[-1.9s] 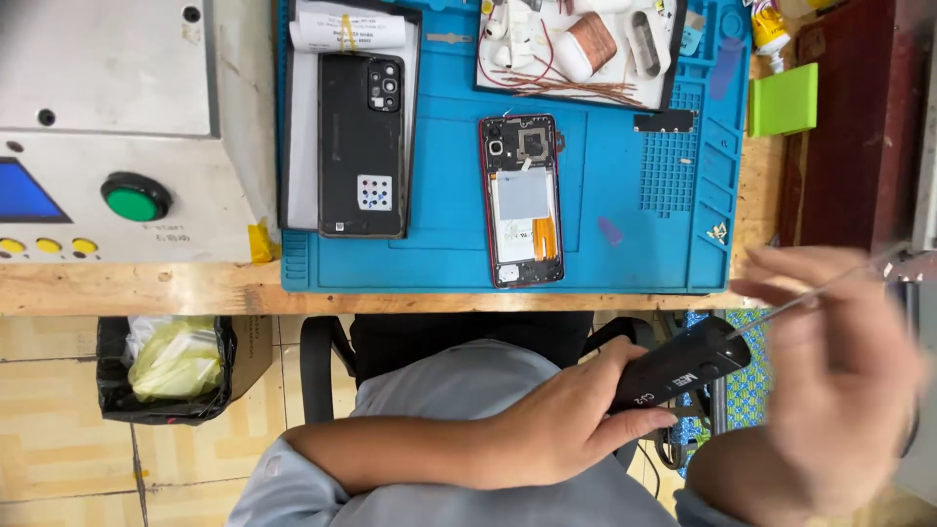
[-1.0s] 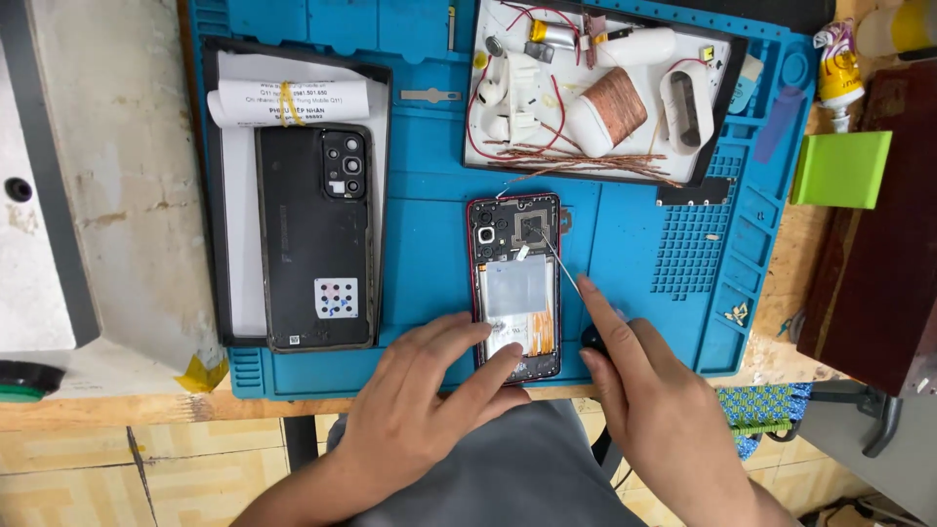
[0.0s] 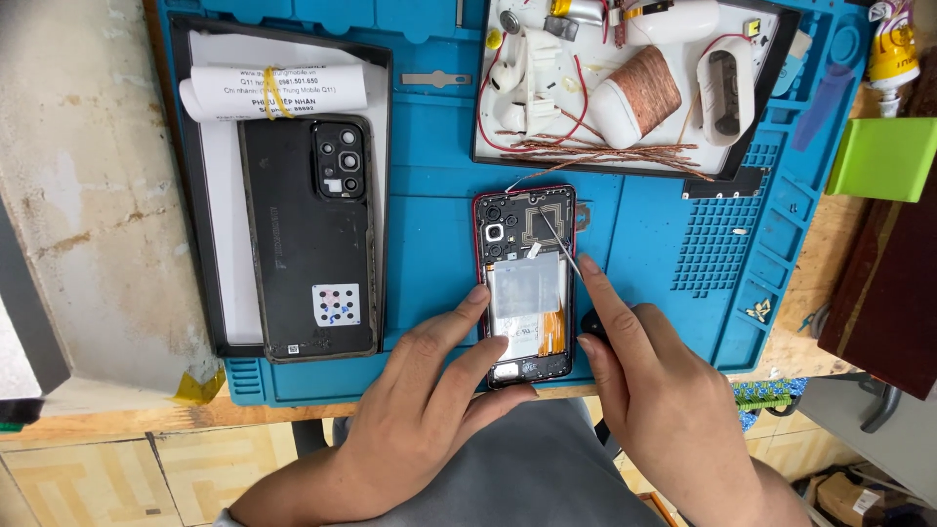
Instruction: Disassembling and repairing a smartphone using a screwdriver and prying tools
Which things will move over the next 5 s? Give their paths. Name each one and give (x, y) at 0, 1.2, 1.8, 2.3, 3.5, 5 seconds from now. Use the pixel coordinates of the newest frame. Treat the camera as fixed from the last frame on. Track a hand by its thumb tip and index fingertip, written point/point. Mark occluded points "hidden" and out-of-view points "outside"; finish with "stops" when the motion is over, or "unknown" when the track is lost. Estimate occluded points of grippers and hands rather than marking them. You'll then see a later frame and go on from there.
black electric glue remover with thin metal rod: (597, 326) (553, 355) (556, 363) (557, 373) (570, 397) (592, 423)
left hand: (534, 397)/(496, 345) (507, 405)/(459, 376) (509, 406)/(463, 372) (510, 405)/(463, 375) (513, 403)/(465, 368) (516, 416)/(509, 388)
right hand: (584, 346)/(587, 269) (551, 375)/(540, 300) (554, 385)/(542, 309) (553, 394)/(541, 320) (561, 417)/(546, 343) (572, 440)/(554, 362)

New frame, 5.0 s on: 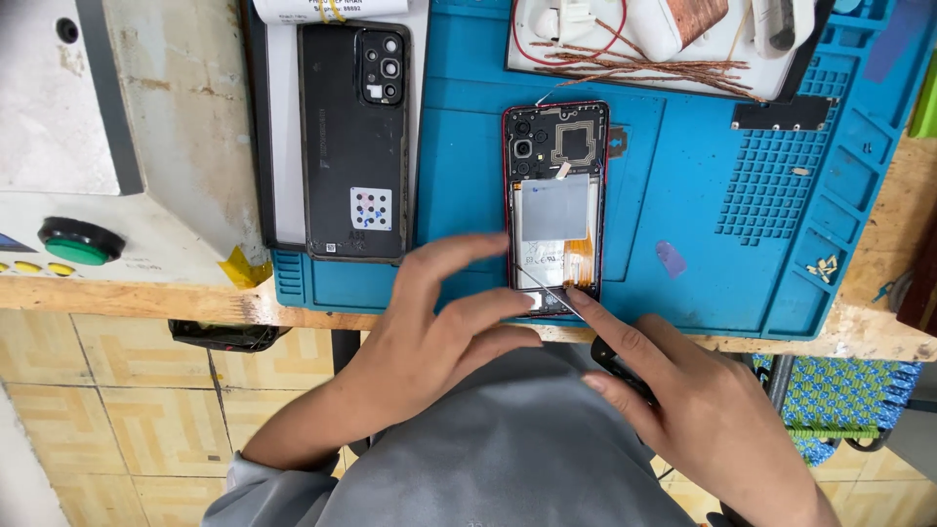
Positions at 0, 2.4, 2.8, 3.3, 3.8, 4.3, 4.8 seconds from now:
black electric glue remover with thin metal rod: (615, 362) (579, 345) (580, 346) (578, 362) (581, 372) (585, 382) (590, 394)
left hand: (533, 335)/(524, 293) (204, 373)/(178, 360) (522, 339)/(477, 313) (531, 319)/(474, 275) stops
right hand: (593, 379)/(580, 297) (568, 356)/(559, 280) (569, 355)/(563, 281) (566, 371)/(559, 297) (570, 387)/(562, 314) (574, 398)/(564, 326) (579, 412)/(567, 339)

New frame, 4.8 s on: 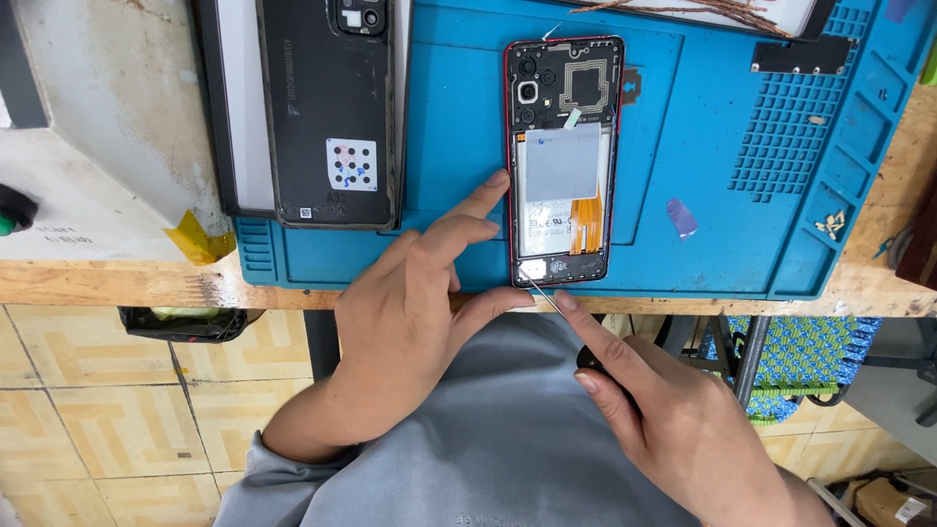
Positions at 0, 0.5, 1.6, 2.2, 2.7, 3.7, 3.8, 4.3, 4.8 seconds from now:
black electric glue remover with thin metal rod: (594, 363) (601, 371) (598, 364) (593, 367) (623, 355) (627, 350) (629, 352) (663, 342) (666, 341)
left hand: (536, 291)/(478, 234) (537, 292)/(480, 236) (535, 295)/(532, 216) stops
right hand: (583, 383)/(569, 307) (591, 392)/(573, 316) (589, 384)/(568, 309) (585, 382)/(565, 310) (619, 372)/(601, 301) (625, 369)/(601, 303) (628, 371)/(599, 305) (663, 367)/(639, 297) (663, 367)/(638, 302)

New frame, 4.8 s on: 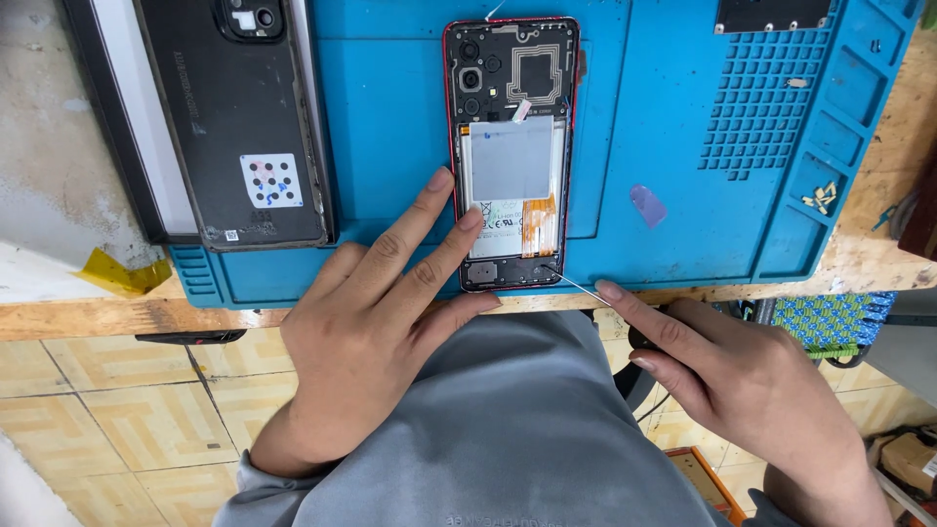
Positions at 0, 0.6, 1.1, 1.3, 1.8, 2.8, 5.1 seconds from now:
black electric glue remover with thin metal rod: (646, 334) (633, 332) (666, 314) (647, 257) (632, 256) (613, 269) hidden
small white tape strip: (523, 111) (523, 111) (523, 111) (523, 111) (519, 110) hidden (504, 124)
left hand: (503, 295)/(476, 215) (504, 295)/(476, 213) (497, 296)/(473, 218) (498, 297)/(474, 216) (505, 102)/(509, 92) (527, 94)/(536, 94) (168, 349)/(191, 328)
right hand: (644, 360)/(614, 294) (633, 359)/(601, 291) (664, 347)/(653, 260) (647, 282)/(645, 187) (659, 291)/(655, 195) (681, 287)/(656, 203) unknown

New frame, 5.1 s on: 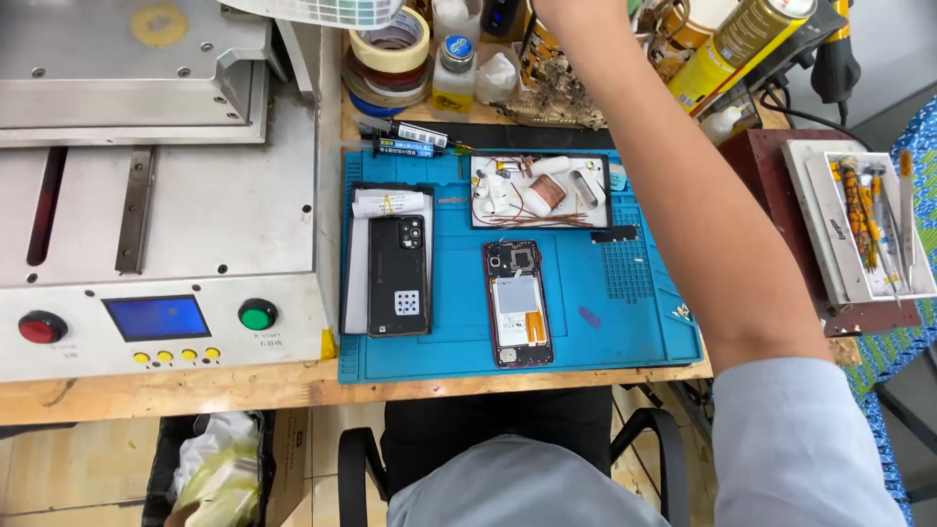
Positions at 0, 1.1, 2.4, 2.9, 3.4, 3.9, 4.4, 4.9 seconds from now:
opened red-framed smartphone: (517, 303) (514, 306) (522, 302) (520, 303) (520, 300) (523, 298) (524, 300) (534, 296)
left hand: (248, 492)/(267, 476) (526, 372)/(512, 326) (525, 360)/(511, 322) (523, 358)/(512, 324) (525, 362)/(513, 326) (531, 269)/(527, 255) (533, 266)/(526, 266) (461, 379)/(460, 385)

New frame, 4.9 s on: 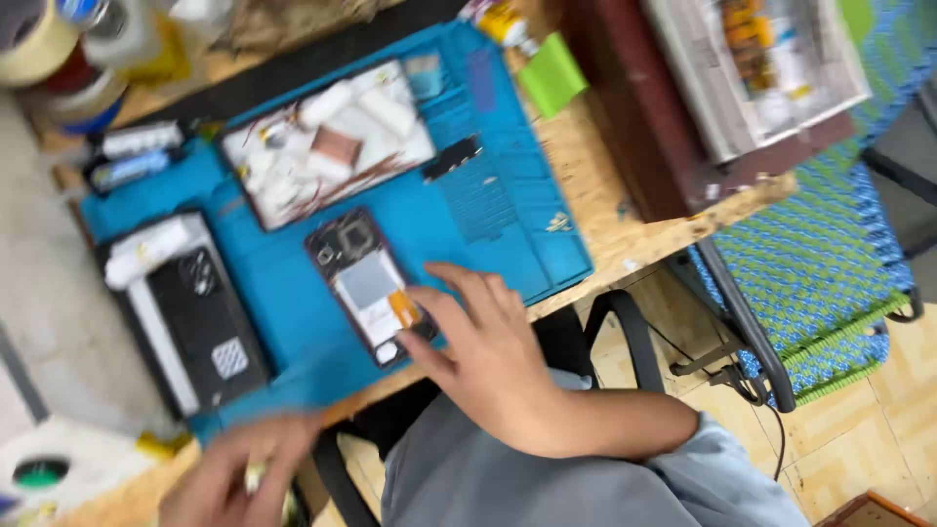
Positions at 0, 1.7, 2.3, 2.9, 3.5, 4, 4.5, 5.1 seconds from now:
opened red-framed smartphone: (372, 287) (372, 287) (372, 287) (372, 287) (353, 284) (357, 276) (351, 276) (271, 285)
yellow precision screwdriver with silver cap: hidden hidden outside (597, 81) (444, 178) (330, 206) (311, 237) (291, 249)
right hand: (402, 333)/(411, 295) (785, 7)/outside outside/(758, 4) unknown

